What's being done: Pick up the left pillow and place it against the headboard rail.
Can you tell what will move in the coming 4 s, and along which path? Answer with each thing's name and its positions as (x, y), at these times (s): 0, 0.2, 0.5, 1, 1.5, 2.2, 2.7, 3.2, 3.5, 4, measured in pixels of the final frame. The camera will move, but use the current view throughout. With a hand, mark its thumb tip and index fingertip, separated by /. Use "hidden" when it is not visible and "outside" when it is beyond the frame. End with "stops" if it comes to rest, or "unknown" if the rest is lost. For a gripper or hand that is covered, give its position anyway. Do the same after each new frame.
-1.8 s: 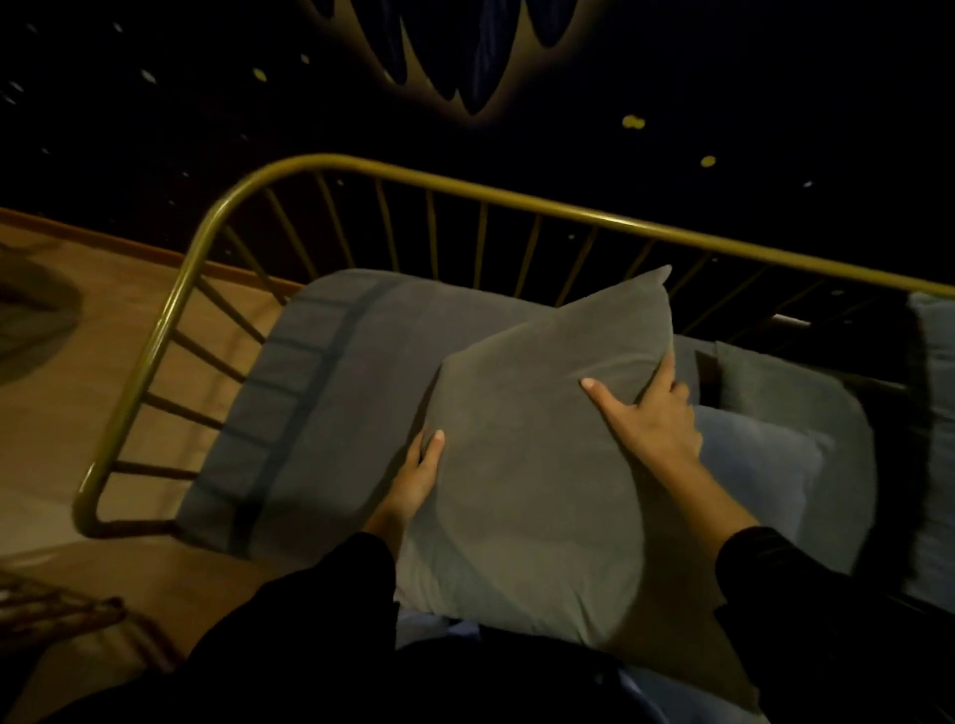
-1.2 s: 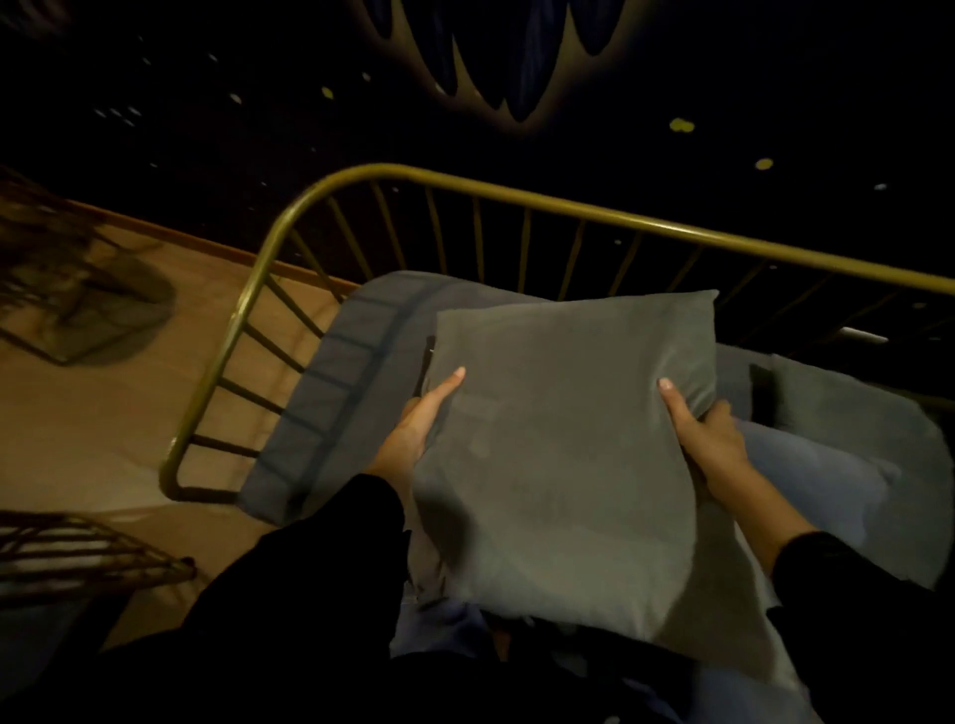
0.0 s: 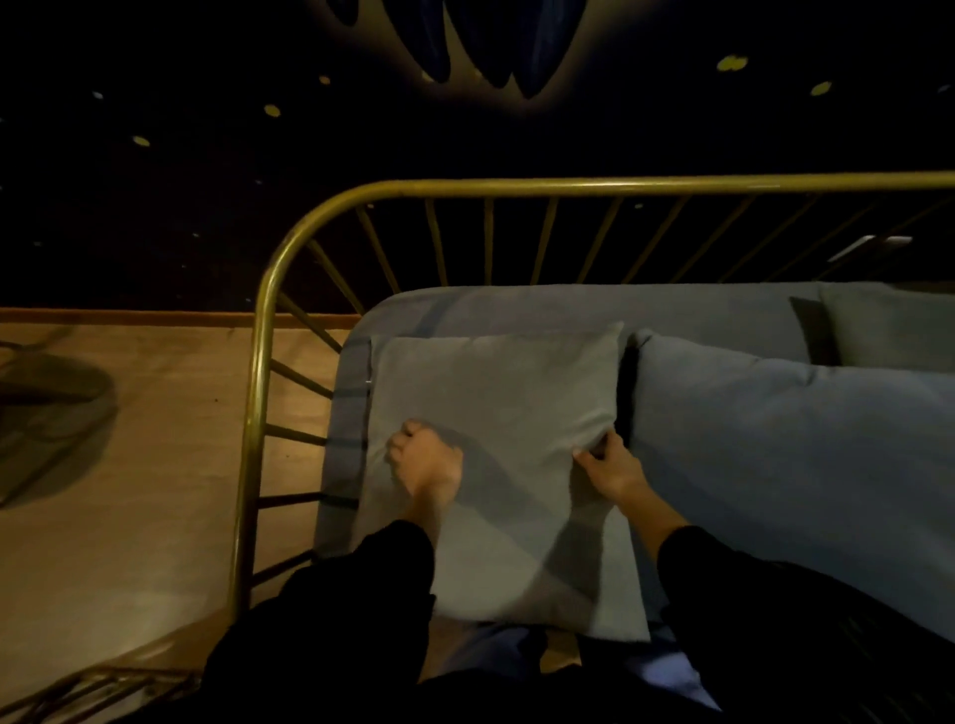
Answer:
gray-green square pillow: (500, 478) (488, 446) (488, 446) (488, 446) (488, 446) (488, 446) (488, 446) (488, 446) (488, 446) (504, 476)
blue velvet pillow: (798, 470) (798, 470) (798, 470) (813, 482) (850, 476) (752, 155) (558, 66) (500, 218) (507, 218) (500, 201)
left hand: (451, 449)/(412, 432) (564, 429)/(549, 396) (710, 436)/(666, 414) (726, 402)/(645, 382) (756, 411)/(717, 408) (592, 197)/(539, 194) (404, 50)/(325, 24) (394, 220)/(337, 205) (418, 288)/(359, 285) (431, 404)/(391, 412)
right hand: (572, 448)/(604, 430) (668, 435)/(700, 411) (905, 472)/outside (909, 463)/outside outside outside outside (612, 214)/(670, 182) (582, 320)/(618, 317) (570, 415)/(591, 415)

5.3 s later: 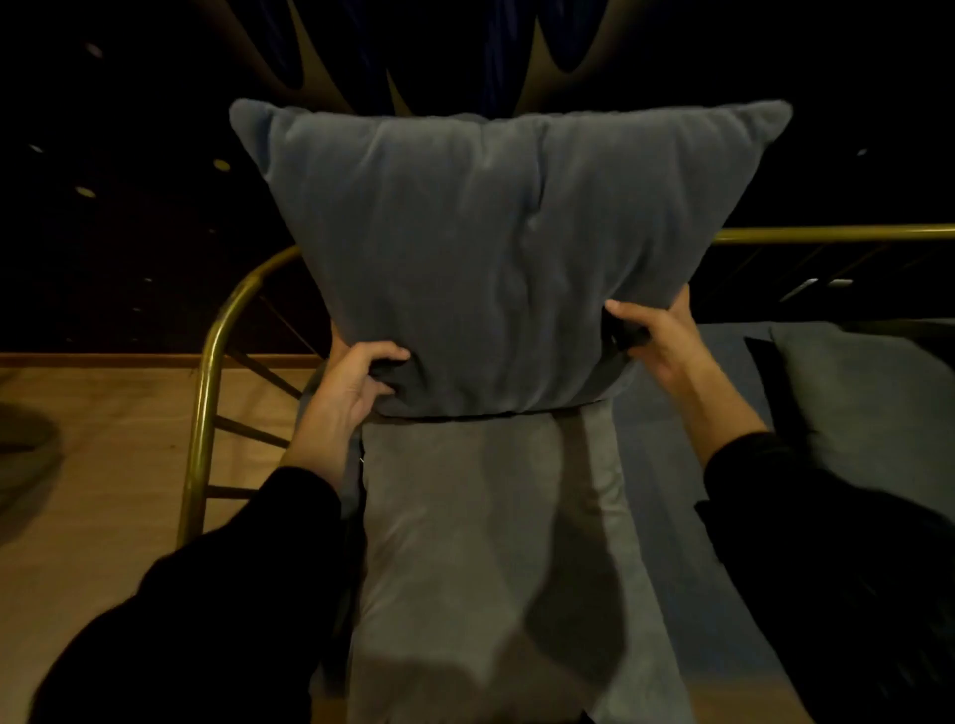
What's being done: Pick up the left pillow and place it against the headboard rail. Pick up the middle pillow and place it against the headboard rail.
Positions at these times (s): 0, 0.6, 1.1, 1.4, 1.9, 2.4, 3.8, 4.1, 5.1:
blue velvet pillow: (504, 261) (480, 301) (388, 202) stops
blue-gray velvet pillow: outside outside outside outside outside outside outside outside (571, 433)
left hand: (408, 354)/(366, 302) (388, 339)/(353, 343) (697, 418)/(677, 395) (920, 451)/(889, 438) outside outside outside outside/(954, 345) (852, 488)/(817, 423)
right hand: (601, 307)/(648, 264) (596, 307)/(635, 297) (778, 387)/(783, 380) outside outside outside outside outside (812, 465)/(786, 413)

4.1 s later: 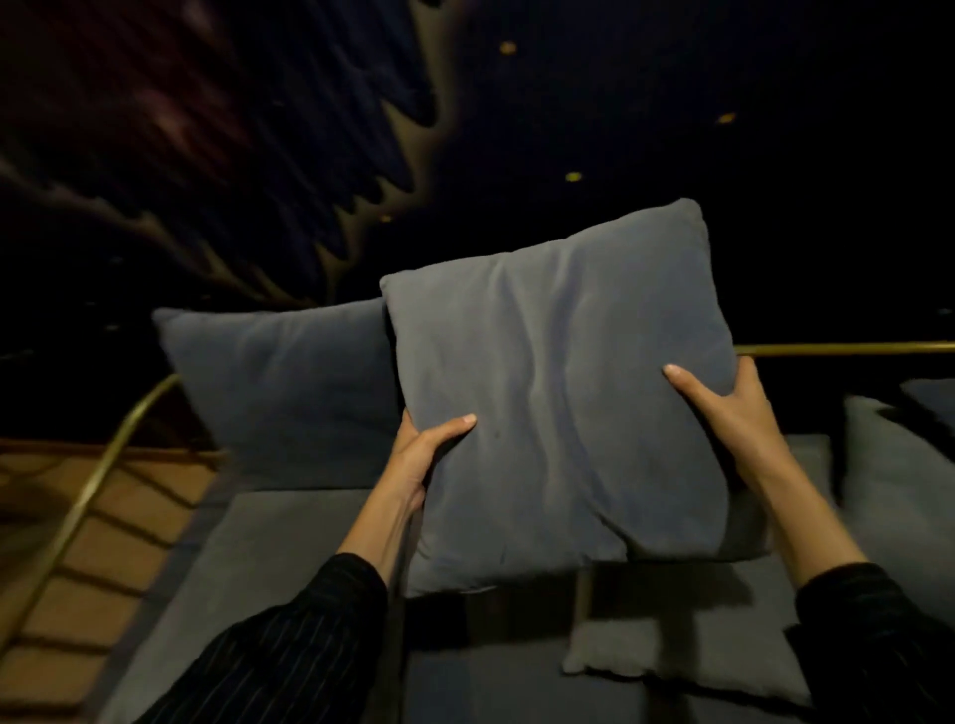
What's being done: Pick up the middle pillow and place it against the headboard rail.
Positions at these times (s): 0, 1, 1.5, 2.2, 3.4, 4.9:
blue-gray velvet pillow: (567, 403) (324, 476) (363, 481) (363, 481) (358, 470) (660, 347)
gray-green square pillow: (694, 612) (694, 612) (694, 612) (695, 538) (675, 537) (675, 537)
left hand: (479, 420)/(448, 392) (412, 490)/(386, 442) (638, 516)/(604, 507) (628, 516)/(557, 508) (302, 439)/(224, 427) (605, 346)/(539, 310)
right hand: (664, 365)/(703, 359) (451, 496)/(468, 466) (769, 527)/(803, 525) (739, 524)/(777, 513) (448, 457)/(480, 424) (752, 359)/(792, 327)

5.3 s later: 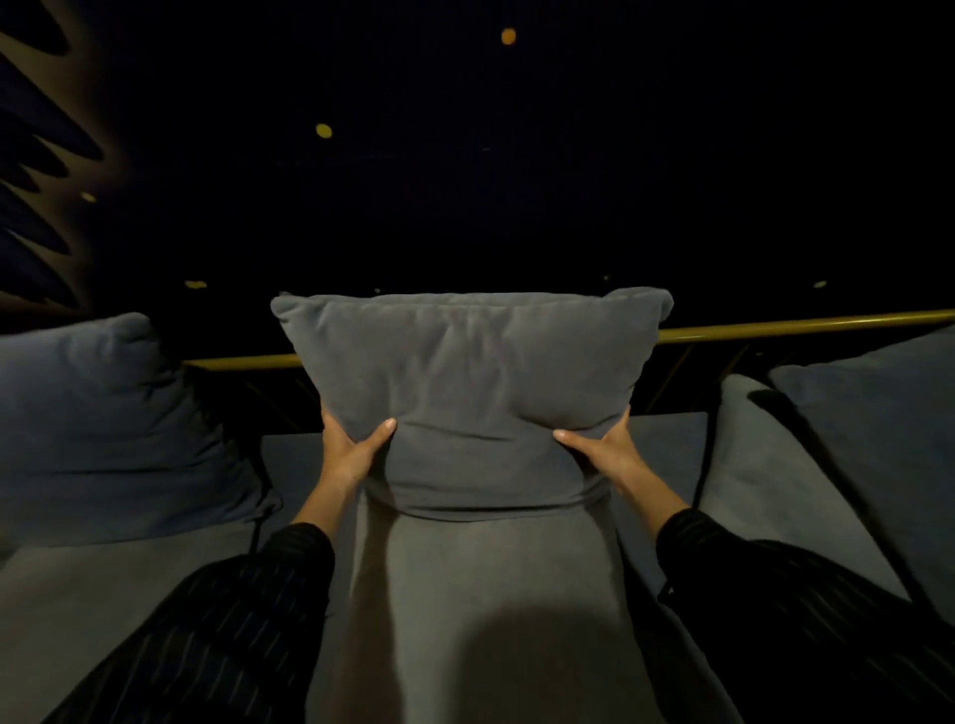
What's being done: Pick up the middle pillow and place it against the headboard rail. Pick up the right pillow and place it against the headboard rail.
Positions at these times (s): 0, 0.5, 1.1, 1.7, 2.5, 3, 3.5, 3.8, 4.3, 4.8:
blue velvet pillow: (888, 448) (888, 448) (888, 448) (873, 486) (841, 471) (533, 491) (500, 541) (475, 546) (389, 532) (389, 532)
gray-green square pillow: (776, 485) (776, 485) (776, 485) (776, 485) (776, 485) (776, 485) (776, 485) (776, 485) (776, 485) (871, 540)
left hand: (391, 421)/(331, 390) (586, 530)/(554, 486) outside/(951, 428) outside/(946, 336) outside (552, 712)/(471, 662) (473, 661)/(353, 656) (540, 690)/(487, 635) (847, 544)/(806, 504) (816, 477)/(750, 460)
right hand: (556, 432)/(612, 390) (622, 496)/(628, 485) outside outside outside (864, 669)/(907, 505) (641, 620)/(685, 499) (671, 625)/(692, 505) outside outside

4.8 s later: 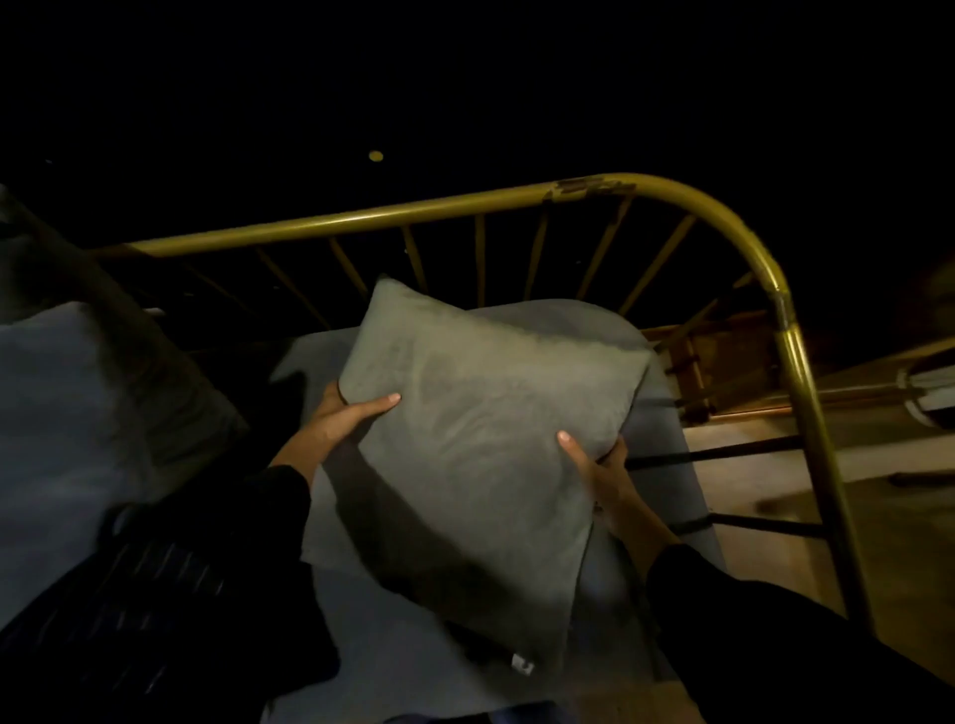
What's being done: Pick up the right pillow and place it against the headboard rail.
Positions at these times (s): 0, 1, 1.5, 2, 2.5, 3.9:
blue velvet pillow: (52, 448) (52, 448) (52, 448) (52, 448) (176, 482) (460, 257)
gray-green square pillow: (485, 455) (487, 572) (462, 551) stops
left hand: (398, 401)/(363, 383) (391, 539)/(334, 538) (343, 502)/(324, 468) outside outside (348, 313)/(266, 278)
right hand: (556, 435)/(606, 426) (579, 494)/(605, 462) (523, 475)/(546, 443) outside/(107, 486) outside/(101, 494) (590, 316)/(633, 246)

